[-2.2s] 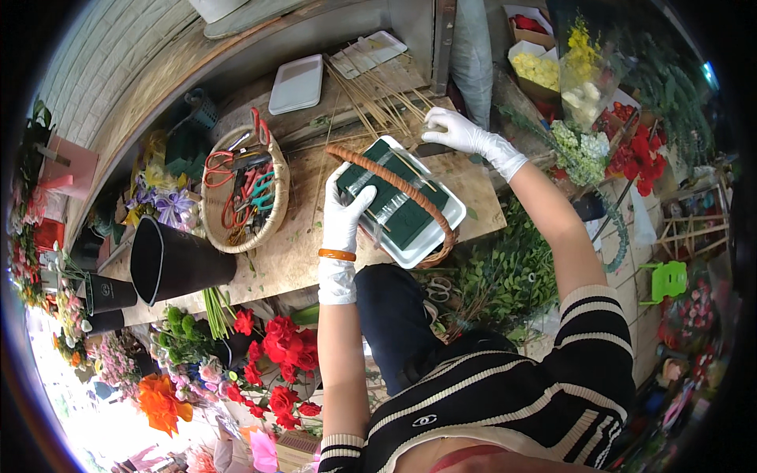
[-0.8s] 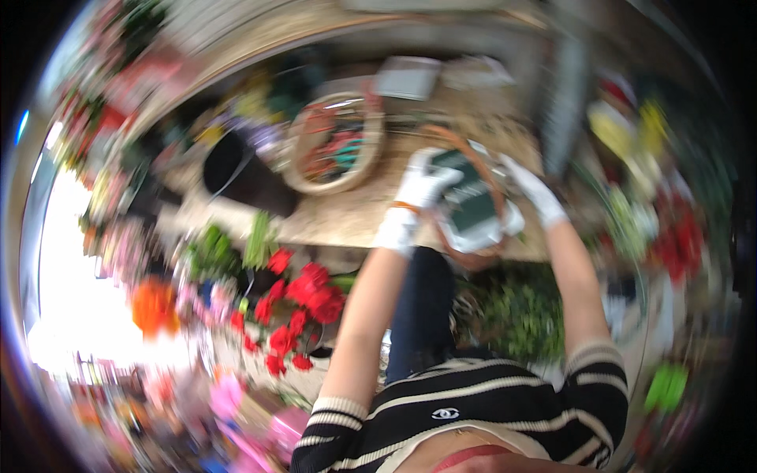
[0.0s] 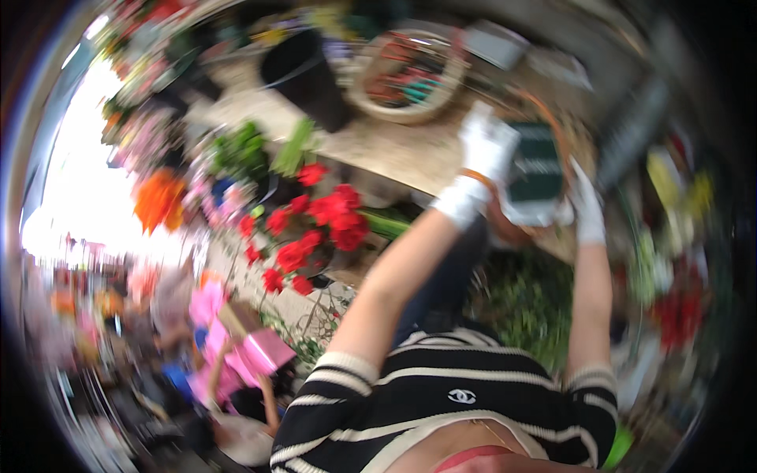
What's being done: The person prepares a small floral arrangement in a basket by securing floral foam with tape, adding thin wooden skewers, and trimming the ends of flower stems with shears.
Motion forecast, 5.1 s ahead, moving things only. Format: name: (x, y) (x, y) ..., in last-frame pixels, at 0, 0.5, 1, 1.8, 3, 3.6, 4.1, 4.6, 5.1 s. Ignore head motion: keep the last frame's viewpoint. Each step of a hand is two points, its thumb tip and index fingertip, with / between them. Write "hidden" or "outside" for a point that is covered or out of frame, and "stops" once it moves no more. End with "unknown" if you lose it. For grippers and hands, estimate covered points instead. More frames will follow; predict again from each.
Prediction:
wicker basket with floral foam on a white tray: (531, 171) (536, 190) (519, 163) stops
metal scissors: (482, 275) (482, 275) (482, 275) (472, 274) (579, 246) (575, 230) (571, 219) (569, 230) (535, 297)
roll of clear tape: hidden hidden (559, 194) (559, 194) (559, 194) (547, 201) (551, 201) (538, 249) (409, 114)
left hand: (521, 136)/(502, 107) (562, 126)/(562, 118) (549, 115)/(559, 102) (446, 249)/(438, 219) (547, 211)/(543, 206) (538, 200)/(541, 198) (540, 200)/(542, 199) (532, 240)/(539, 243) (387, 121)/(401, 113)
right hand: (585, 167)/(568, 160) (548, 270)/(538, 265) (474, 288)/(476, 286) (469, 286)/(484, 273) (561, 240)/(575, 225) (562, 227)/(566, 215) (560, 230)/(572, 224) (556, 239)/(567, 228) (537, 296)/(529, 293)

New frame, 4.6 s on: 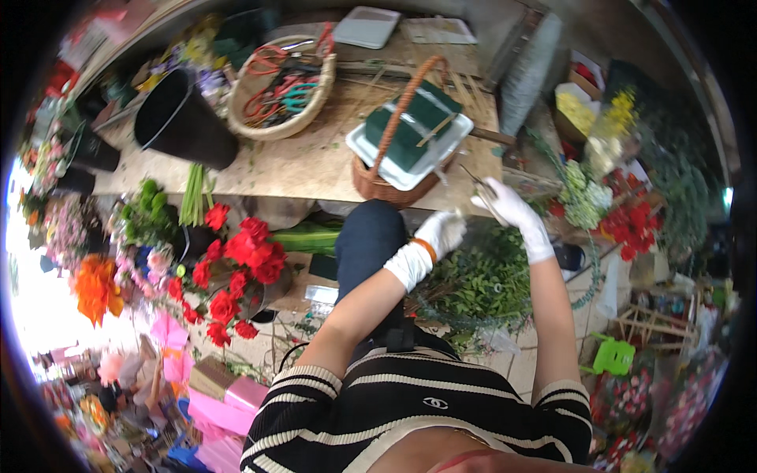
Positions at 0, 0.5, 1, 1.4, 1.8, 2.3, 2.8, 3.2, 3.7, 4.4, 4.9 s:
metal scissors: (483, 189) (471, 261) (466, 225) (444, 196) (446, 187) (442, 187) (436, 176) (440, 190) (436, 229) (390, 296) (367, 318)
roll of clear tape: (457, 218) (276, 132) hidden hidden hidden hidden hidden hidden hidden hidden hidden
strip of clear tape: hidden hidden (442, 182) (425, 190) (418, 192) (418, 201) (419, 199) (402, 225) (380, 257) (317, 338) (320, 357)
left hand: (449, 210)/(458, 210) (261, 145)/(274, 132) (451, 214)/(437, 198) (429, 214)/(428, 211) (411, 219)/(417, 216) (412, 223)/(419, 222) (416, 222)/(420, 222) (425, 223)/(431, 218) (376, 264)/(378, 258) (341, 347)/(308, 311) (346, 371)/(338, 362)
right hand: (473, 202)/(482, 186) (475, 260)/(466, 261) (468, 232)/(458, 231) (452, 194)/(437, 198) (444, 195)/(443, 198) (436, 190)/(436, 194) (438, 180)/(429, 188) (436, 171)/(429, 172) (435, 224)/(426, 222) (370, 325)/(369, 299) (352, 341)/(345, 313)

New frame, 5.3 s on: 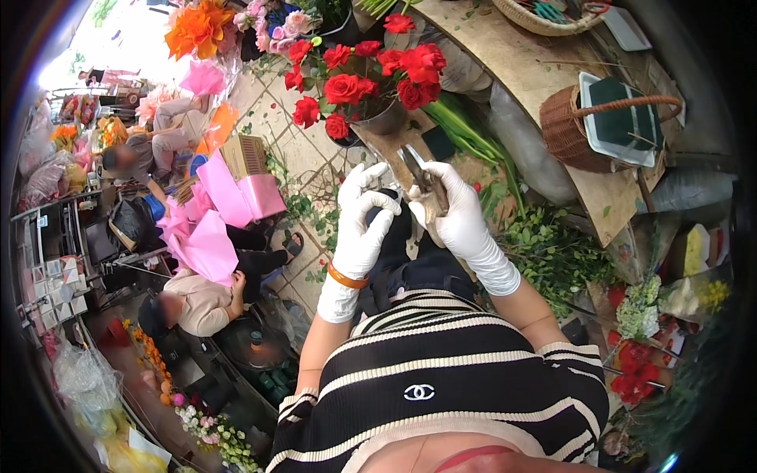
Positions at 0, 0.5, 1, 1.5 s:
metal scissors: (425, 184) (429, 148) (425, 137) (442, 151)
strip of clear tape: (390, 184) (383, 152) (395, 124) (411, 136)
left hand: (391, 216)/(395, 212) (382, 172)/(385, 168) (388, 164)/(390, 157) (406, 165)/(407, 156)
right hand: (412, 207)/(418, 174) (397, 166)/(413, 133) (399, 161)/(412, 128) (422, 160)/(434, 132)

